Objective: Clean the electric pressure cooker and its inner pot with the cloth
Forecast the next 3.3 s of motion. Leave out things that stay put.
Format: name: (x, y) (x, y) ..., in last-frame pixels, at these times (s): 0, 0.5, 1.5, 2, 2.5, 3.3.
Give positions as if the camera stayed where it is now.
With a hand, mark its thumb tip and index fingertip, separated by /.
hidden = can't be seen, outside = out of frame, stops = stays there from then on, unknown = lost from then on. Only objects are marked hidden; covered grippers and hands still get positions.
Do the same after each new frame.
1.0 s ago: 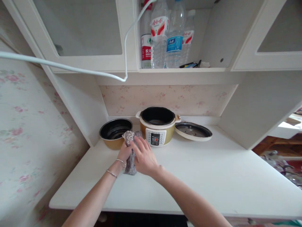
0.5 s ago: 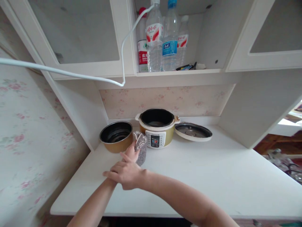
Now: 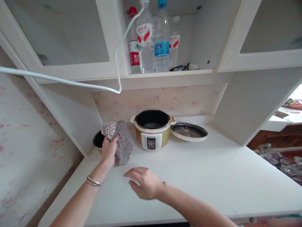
gray-brown patterned cloth: (120, 142) (157, 113) (159, 113) (154, 123) (160, 114) (156, 113)
left hand: (118, 135)/(115, 132) (155, 114)/(158, 108) (153, 121)/(154, 122) (155, 120)/(154, 119) (166, 114)/(166, 113) (152, 119)/(154, 122)
right hand: (133, 181)/(124, 175) (168, 147)/(167, 144) (185, 134)/(185, 131) (172, 122)/(172, 117) (164, 130)/(161, 125) (165, 134)/(158, 131)

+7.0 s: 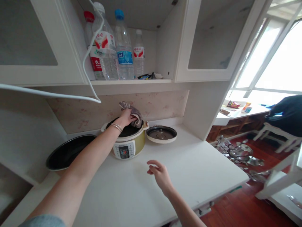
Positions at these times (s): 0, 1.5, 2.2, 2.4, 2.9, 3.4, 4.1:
gold inner pot with black lining: (70, 153) (70, 153) (68, 156) (65, 144) (105, 111) (123, 119) (125, 127)
right hand: (150, 167)/(147, 164) (91, 162)/(95, 161) (85, 149)/(85, 155) (87, 138)/(87, 143) (118, 112)/(117, 113) (132, 118)/(132, 120) (137, 124)/(138, 123)

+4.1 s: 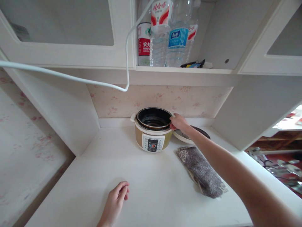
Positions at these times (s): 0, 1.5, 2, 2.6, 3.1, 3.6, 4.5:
cream and brown cooker lid: (193, 134) (192, 127) (192, 131) (201, 126) (169, 118) (152, 117) (153, 117)
left hand: (127, 187)/(130, 186) (131, 181)/(133, 181) (130, 180)/(132, 180) (130, 163)/(131, 164) (128, 128)/(133, 118) stops
right hand: (170, 119)/(170, 118) (192, 134)/(196, 132) (185, 128)/(182, 127) (211, 119)/(209, 122) (162, 103)/(167, 105) (143, 106)/(148, 106) (147, 107)/(149, 107)

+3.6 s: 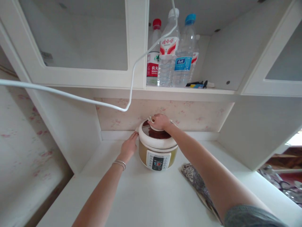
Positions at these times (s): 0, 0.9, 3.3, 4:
cream and brown cooker lid: (158, 132) (157, 133) hidden (164, 134)

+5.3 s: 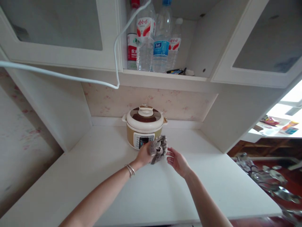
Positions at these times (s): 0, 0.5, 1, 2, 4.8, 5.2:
gray-brown patterned cloth: (159, 149) (130, 108) (157, 114) (150, 116) (137, 127) (154, 127)
left hand: (156, 153)/(158, 145) (125, 113)/(126, 106) (167, 126)/(171, 124) (152, 125)/(158, 120) (143, 137)/(146, 126) (161, 138)/(167, 136)
right hand: (170, 150)/(167, 150) (161, 162)/(158, 163) (159, 135)/(156, 131) (144, 134)/(143, 131) (152, 129)/(149, 124) (175, 145)/(174, 145)

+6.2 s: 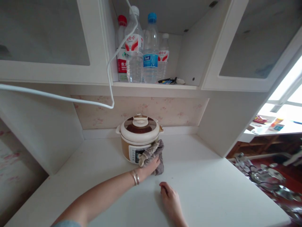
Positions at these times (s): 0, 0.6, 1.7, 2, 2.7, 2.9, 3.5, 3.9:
gray-brown patterned cloth: (153, 156) (132, 125) (149, 124) (143, 146) (167, 193) (191, 186) (185, 178) (185, 178)
left hand: (156, 164)/(162, 161) (148, 129)/(148, 124) (160, 134)/(163, 133) (150, 160)/(160, 158) (165, 199)/(168, 183) (135, 153)/(136, 151) (120, 131)/(120, 128) (122, 137)/(121, 132)
right hand: (163, 187)/(159, 186) (160, 186)/(156, 186) (159, 188)/(155, 188) (163, 181)/(160, 180) (183, 186)/(182, 177) (207, 180)/(204, 171) (164, 135)/(164, 134) (166, 127)/(165, 128)

